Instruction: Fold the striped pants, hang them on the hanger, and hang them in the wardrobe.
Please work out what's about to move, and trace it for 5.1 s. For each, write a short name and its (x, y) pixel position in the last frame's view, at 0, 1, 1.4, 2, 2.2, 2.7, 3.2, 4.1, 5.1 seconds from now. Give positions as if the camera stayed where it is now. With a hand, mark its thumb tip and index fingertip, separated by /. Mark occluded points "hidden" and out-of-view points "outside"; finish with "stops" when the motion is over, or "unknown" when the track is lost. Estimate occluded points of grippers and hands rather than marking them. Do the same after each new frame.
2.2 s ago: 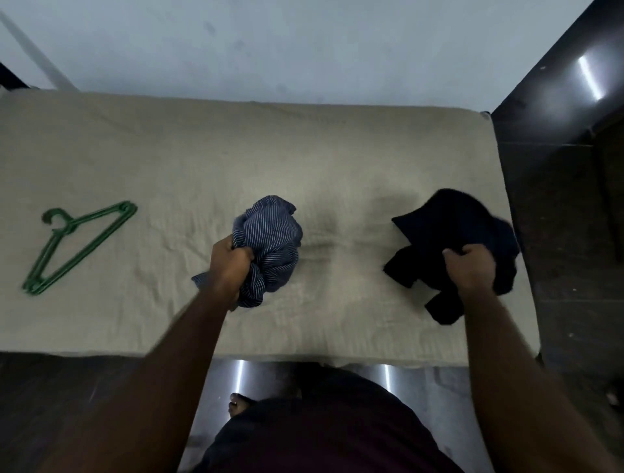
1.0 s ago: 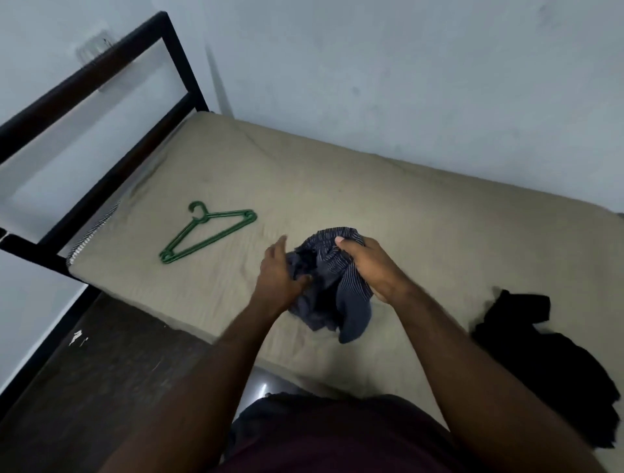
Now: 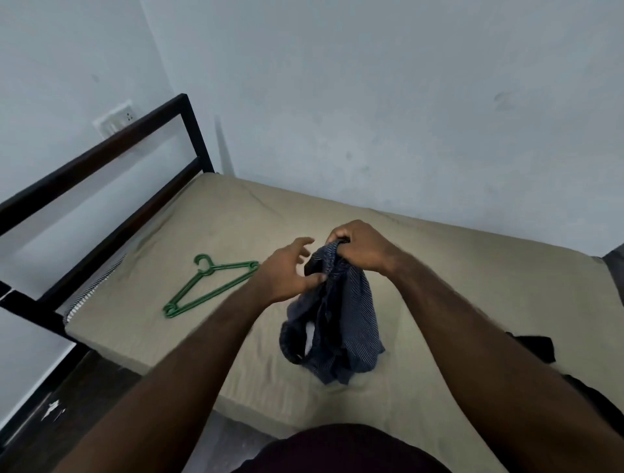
navy striped pants: (333, 314) (330, 295) (319, 242) (284, 77) (282, 58) (268, 32) (274, 42) (314, 171) (288, 190)
left hand: (324, 277)/(314, 243) (219, 225)/(234, 223) (224, 158)/(212, 165) outside outside outside outside outside outside
right hand: (343, 250)/(328, 254) (409, 238)/(406, 233) (424, 84)/(424, 67) outside outside outside outside outside (337, 54)/(333, 49)

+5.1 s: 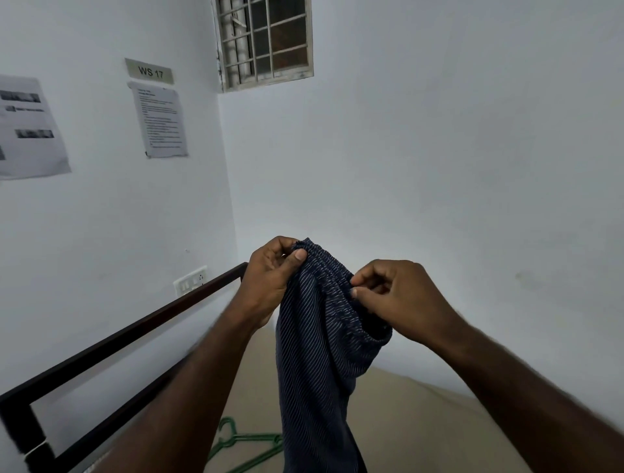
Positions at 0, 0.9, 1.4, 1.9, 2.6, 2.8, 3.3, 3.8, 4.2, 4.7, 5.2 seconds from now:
navy striped pants: (320, 371) (331, 345) (342, 329) (408, 331) outside (458, 300) outside outside outside outside outside
left hand: (305, 252)/(303, 250) (285, 227)/(286, 229) (276, 203)/(278, 206) (364, 199)/(369, 210) (530, 127)/(528, 139) (421, 260)/(421, 260) outside outside outside outside outside
right hand: (356, 289)/(352, 288) (388, 260)/(383, 259) (392, 233)/(400, 226) (473, 227)/(479, 223) outside (492, 311)/(495, 292) outside outside outside outside outside

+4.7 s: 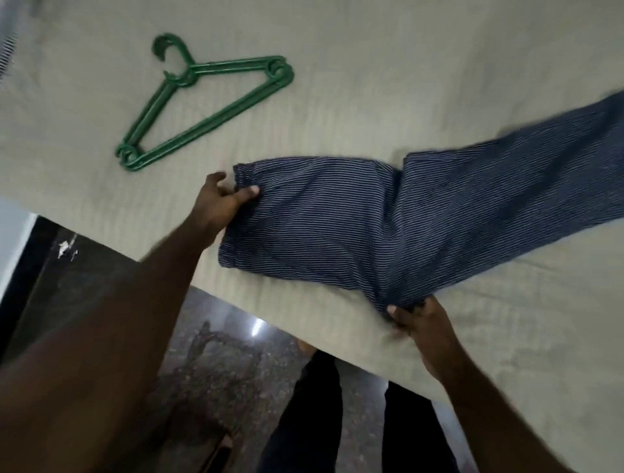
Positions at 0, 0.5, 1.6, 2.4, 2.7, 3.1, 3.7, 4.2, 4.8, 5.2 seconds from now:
navy striped pants: (429, 219) (411, 216) (395, 205) (431, 199) (446, 190) (487, 175) (519, 170) (497, 184) (475, 191) (340, 215)
left hand: (258, 185)/(232, 175) (236, 168)/(230, 174) (285, 169)/(279, 156) (373, 268)/(365, 229) (515, 227)/(520, 192) (508, 230)/(515, 193) (504, 234)/(506, 198) (527, 244)/(509, 219) (408, 122)/(413, 129) (213, 196)/(211, 210)
right hand: (388, 310)/(395, 289) (395, 294)/(399, 286) (400, 221)/(406, 207) (513, 249)/(515, 251) outside outside outside outside (472, 245)/(471, 217) (411, 262)/(420, 246)

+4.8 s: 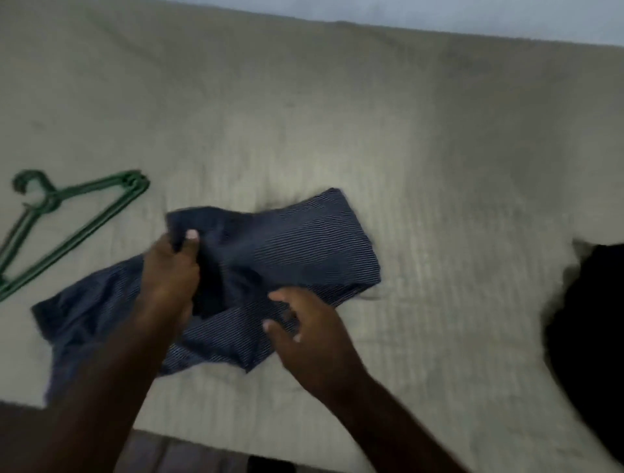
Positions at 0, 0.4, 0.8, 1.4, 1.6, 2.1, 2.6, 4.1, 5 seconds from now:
navy striped pants: (229, 283) (194, 303) (177, 311) (162, 312) (167, 320) (254, 258) (275, 295) (279, 288) (272, 276)
left hand: (193, 225)/(206, 227) (56, 319)/(64, 331) (37, 327)/(30, 338) (16, 347)/(31, 339) outside (101, 295)/(109, 285) (163, 338)/(157, 333) (271, 315)/(261, 270) (362, 270)/(367, 252)
right hand: (264, 322)/(267, 293) (263, 335)/(275, 315) (281, 309)/(309, 301) (317, 267)/(309, 262) (350, 234)/(341, 235) (428, 281)/(429, 269) (394, 345)/(395, 348) (337, 278)/(343, 249) (398, 339)/(397, 345)

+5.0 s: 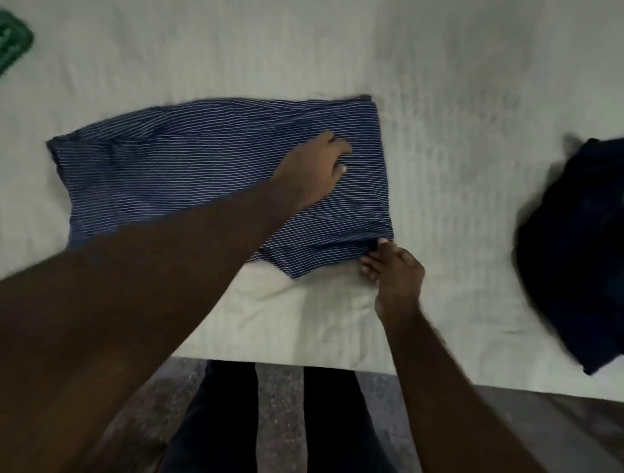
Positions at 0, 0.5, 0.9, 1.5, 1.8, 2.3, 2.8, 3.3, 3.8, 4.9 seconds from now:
navy striped pants: (234, 176) (298, 194) (304, 196) (299, 198) (286, 193) (272, 184) (272, 184) (272, 184) (272, 184) (278, 190)
green plastic hanger: (10, 41) (10, 41) (10, 41) (10, 41) (10, 41) (10, 41) (10, 41) outside outside (107, 189)
left hand: (344, 164)/(349, 144) (377, 113)/(365, 95) (365, 92)/(359, 92) (367, 93)/(364, 88) (378, 102)/(371, 80) (136, 229)/(124, 195) outside outside outside (115, 206)/(97, 206)
right hand: (378, 242)/(376, 247) (388, 243)/(380, 251) (390, 251)/(384, 257) (395, 239)/(394, 252) (410, 246)/(402, 253) (196, 219)/(201, 173) (131, 227)/(113, 159) (137, 226)/(116, 159) (123, 228)/(106, 159) (50, 189)/(109, 183)

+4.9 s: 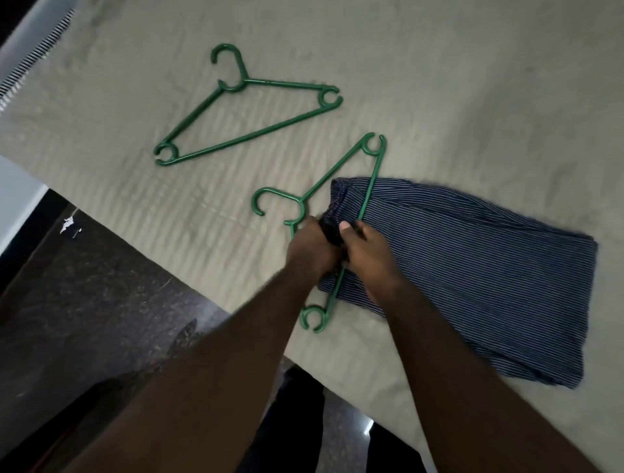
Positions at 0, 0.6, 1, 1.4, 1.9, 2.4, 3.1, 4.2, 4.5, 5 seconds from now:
navy striped pants: (463, 278) (466, 273) (488, 271) (526, 284) (500, 286) (498, 289) (514, 291) (525, 294) stops
green plastic hanger: (330, 219) (340, 222) (384, 228) (421, 240) (421, 244) (423, 251) (430, 250) (429, 251) (422, 250) (424, 251)
left hand: (344, 240)/(323, 231) (313, 258)/(319, 251) (367, 274)/(375, 269) (406, 279)/(397, 281) (400, 280)/(399, 278) (406, 282)/(402, 283) (453, 337)/(455, 310) (445, 302)/(434, 303) (476, 266)/(454, 251) (472, 277)/(459, 256)
right hand: (338, 218)/(345, 220) (365, 226)/(373, 233) (411, 223)/(409, 226) (522, 261)/(521, 253) (590, 298)/(590, 281) (598, 298)/(611, 282) (535, 264)/(559, 238) (465, 276)/(485, 248) (467, 296)/(483, 268) (479, 308)/(492, 277)

